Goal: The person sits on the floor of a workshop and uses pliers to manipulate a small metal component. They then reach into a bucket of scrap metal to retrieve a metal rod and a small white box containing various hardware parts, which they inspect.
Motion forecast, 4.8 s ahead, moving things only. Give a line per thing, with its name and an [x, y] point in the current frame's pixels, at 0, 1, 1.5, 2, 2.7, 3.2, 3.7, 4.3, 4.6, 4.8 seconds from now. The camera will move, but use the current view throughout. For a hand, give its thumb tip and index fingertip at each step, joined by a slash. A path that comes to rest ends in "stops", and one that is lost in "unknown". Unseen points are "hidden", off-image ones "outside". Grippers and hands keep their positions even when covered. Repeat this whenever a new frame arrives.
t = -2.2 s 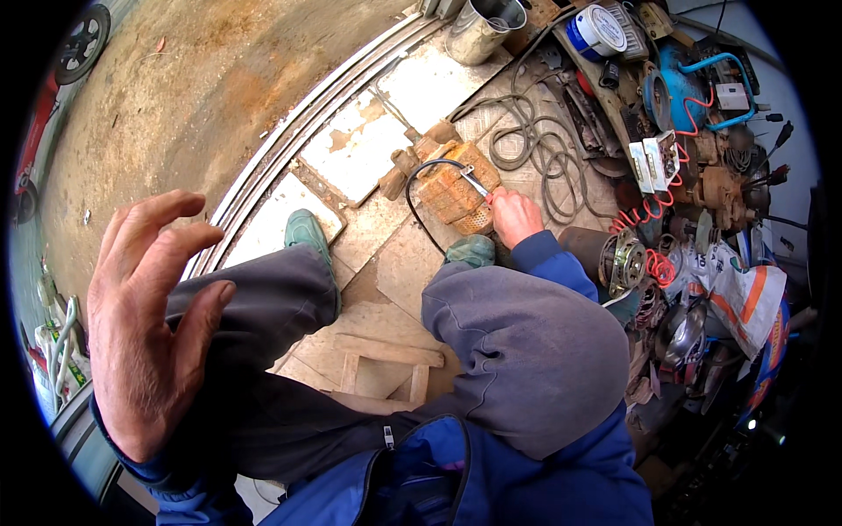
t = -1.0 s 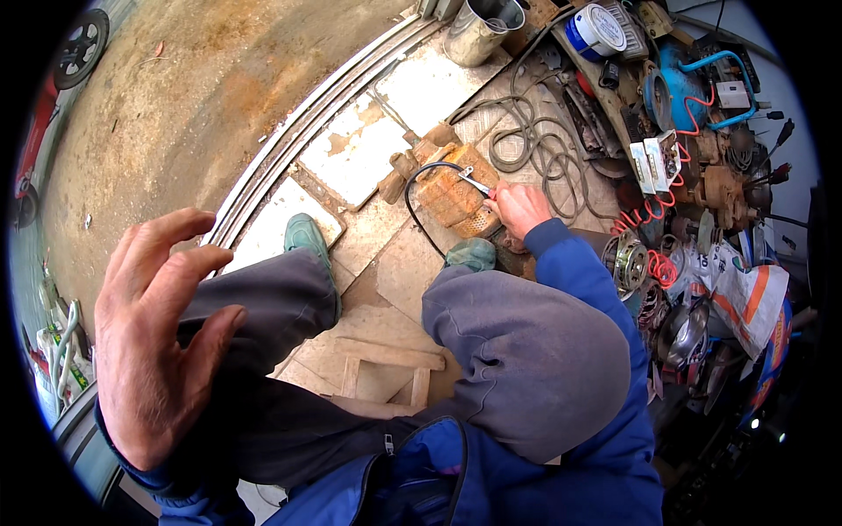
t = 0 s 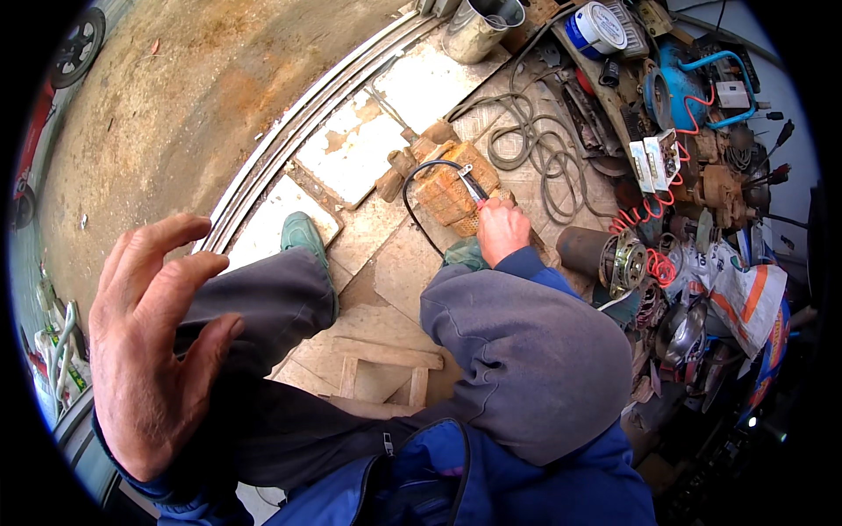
red-handled needle-nose pliers: [478, 196] [478, 191] [510, 325] [522, 404] [537, 393] stops
bolt cutters with blue and cream handles: hidden hidden hidden [590, 378] [590, 378] [590, 378] [588, 370] [758, 340] [676, 155] [692, 135]
left hand: [228, 327]/[210, 271] [225, 329]/[209, 277] [237, 290]/[242, 244] [228, 188]/[240, 154] [294, 168]/[303, 139] [245, 153]/[250, 112] [193, 142]/[194, 113] [736, 352]/[728, 245] [713, 185]/[689, 153] [732, 184]/[707, 163]
right hand: [483, 208]/[494, 214] [489, 199]/[497, 199] [509, 330]/[511, 323] [477, 381]/[475, 384] [490, 383]/[488, 385] [565, 388]/[580, 397] [572, 366]/[585, 380] [694, 416]/[735, 348] [602, 355]/[740, 235] [599, 395]/[720, 274]

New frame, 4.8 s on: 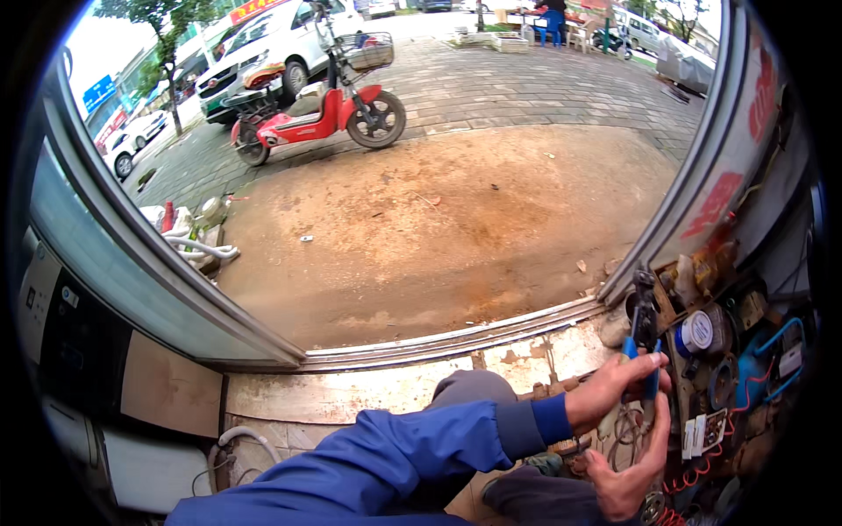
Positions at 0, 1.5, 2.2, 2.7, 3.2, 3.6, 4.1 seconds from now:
bolt cutters with blue and cream handles: [642, 342] [635, 369] [648, 369] [663, 512] outside outside [636, 520]
left hand: [655, 354]/[666, 361] [643, 349]/[648, 369] [629, 333]/[642, 336] outside/[673, 487] [562, 441]/[573, 416] [551, 427]/[556, 407] [534, 409]/[549, 392]
right hand: [596, 453]/[659, 395] [606, 444]/[631, 438] [608, 434]/[631, 428] outside/[651, 521] outside outside [619, 520]/outside

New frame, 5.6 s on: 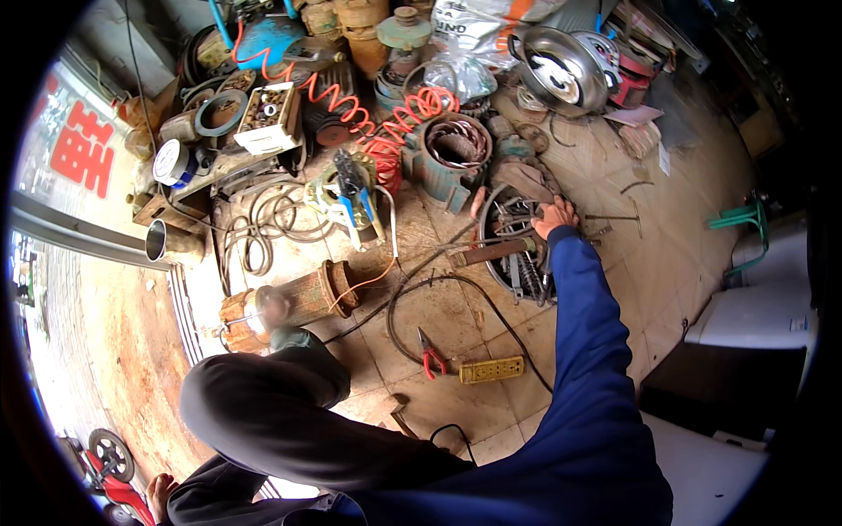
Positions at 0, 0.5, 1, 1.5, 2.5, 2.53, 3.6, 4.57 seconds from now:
dirty brown cloth: [526, 181] [509, 111] [442, 122] stops
round metal basin of tools: [526, 243] [526, 243] [526, 243] [526, 233] [495, 257] [494, 257] [502, 262] [502, 262]
hammer with flat rusty handle: [493, 251] [493, 251] [470, 253] hidden hidden hidden [507, 311] [530, 287]
right hand: [533, 222]/[542, 206] [526, 54]/[541, 44] [475, 224]/[486, 220] [475, 240]/[483, 239] [473, 314]/[485, 310] [472, 312]/[486, 307] [502, 245]/[507, 232] [523, 316]/[525, 310]

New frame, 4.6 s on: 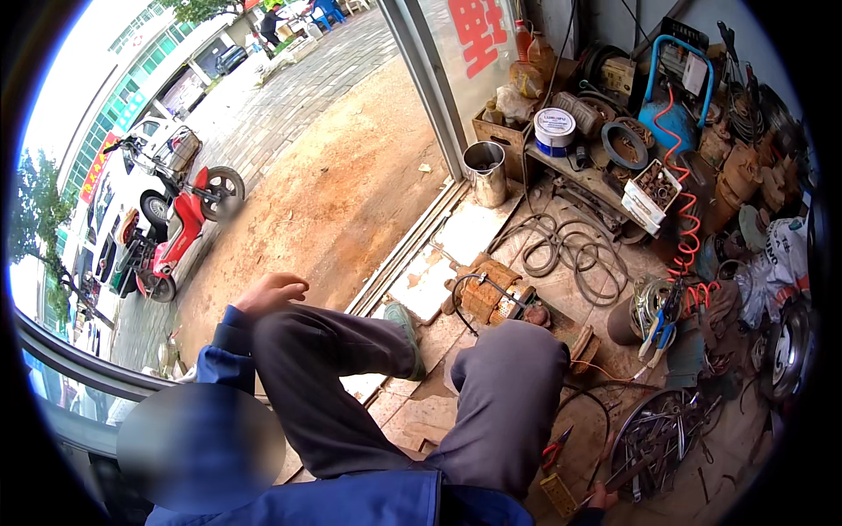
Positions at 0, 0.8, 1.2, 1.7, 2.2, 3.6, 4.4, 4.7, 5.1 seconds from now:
hammer with flat rusty handle: [629, 471] [672, 467] [670, 462] [644, 464] [633, 464] [634, 462] [613, 426] stops
screwdriver with black ribbed handle: [694, 461] [694, 461] [694, 461] [694, 461] [694, 461] [694, 461] [686, 463] [686, 450] [686, 430]
left hand: [299, 287]/[305, 289] [278, 255]/[284, 259] [276, 258]/[283, 262] [278, 257]/[284, 261] [276, 260]/[281, 264] [271, 258]/[278, 261] [275, 265]/[282, 268] [277, 266]/[283, 269] [284, 267]/[290, 269]
right hand: [601, 481]/[606, 480] [684, 466]/[670, 462] [681, 465]/[669, 459] [623, 474]/[620, 472] [604, 468]/[598, 470] [603, 467]/[597, 469] [644, 476]/[654, 470] [674, 465]/[678, 460] [660, 430]/[661, 435]

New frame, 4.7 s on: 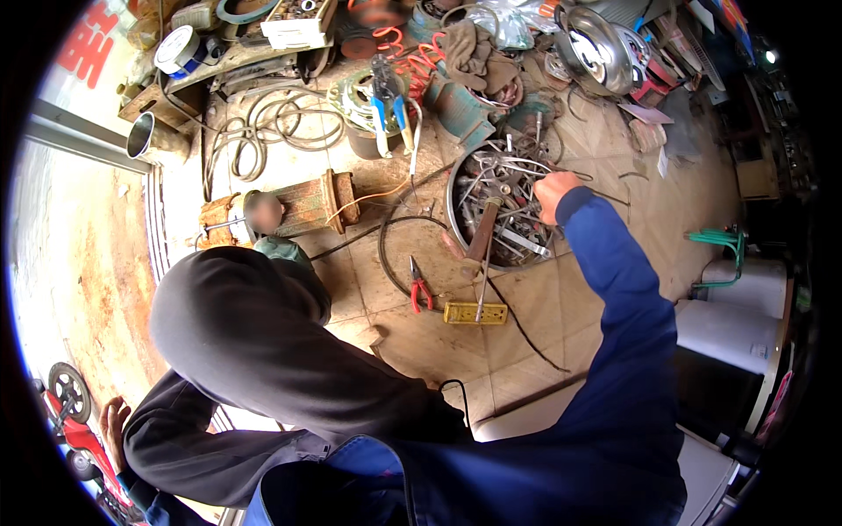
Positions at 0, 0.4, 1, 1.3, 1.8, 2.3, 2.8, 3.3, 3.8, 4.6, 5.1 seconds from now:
screwdriver with black ribbed handle: [531, 208] [504, 194] [448, 168] [439, 155] [531, 179] [581, 256] [528, 322] [490, 337] [497, 328] [506, 315] [504, 322]
left hand: [110, 405]/[116, 399] [107, 403]/[114, 396] [106, 411]/[110, 400] [106, 409]/[109, 397] [105, 407]/[109, 396] [96, 390]/[100, 378] [102, 391]/[105, 379] [106, 395]/[101, 381] [122, 402]/[116, 390] [107, 382]/[106, 371] [115, 380]/[116, 370]
right hand: [552, 209]/[552, 202] [500, 194]/[506, 196] [450, 185]/[452, 162] [421, 162]/[433, 150] [515, 187]/[527, 190] [560, 242]/[563, 244] [504, 329]/[521, 300] [500, 332]/[496, 313] [505, 317]/[508, 310] [495, 320]/[495, 319] [494, 329]/[507, 319]

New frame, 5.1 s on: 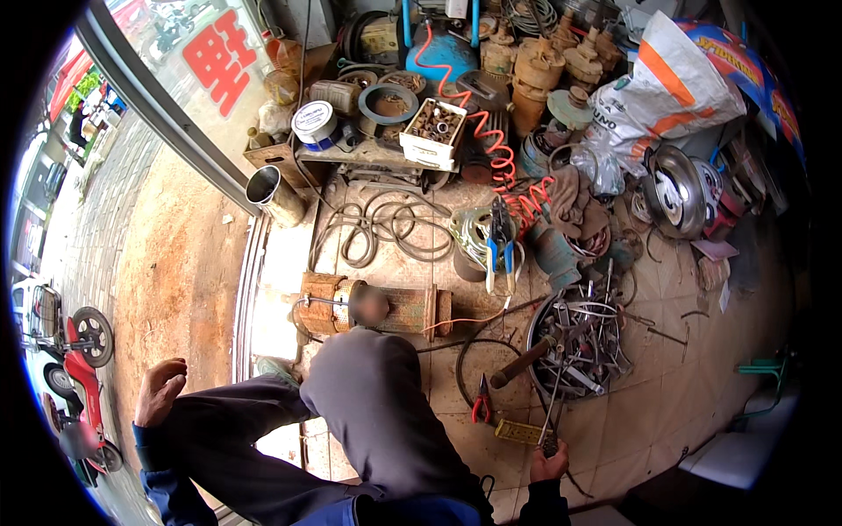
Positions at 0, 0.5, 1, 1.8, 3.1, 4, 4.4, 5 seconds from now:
blue-gray ring-shaped dish: [388, 103] [388, 103] [388, 103] [366, 100] [392, 265] stops
left hand: [181, 380]/[184, 372] [181, 387]/[181, 376] [181, 399]/[175, 373] [176, 395]/[174, 376] [185, 409]/[185, 392] outside outside/[332, 509] outside/[319, 521]
right hand: [539, 448]/[553, 441] [559, 346]/[567, 335] [434, 165]/[435, 161] [378, 136]/[378, 124] [499, 310]/[501, 283] outside/[336, 506] [336, 522]/[334, 506] [332, 520]/[333, 512]

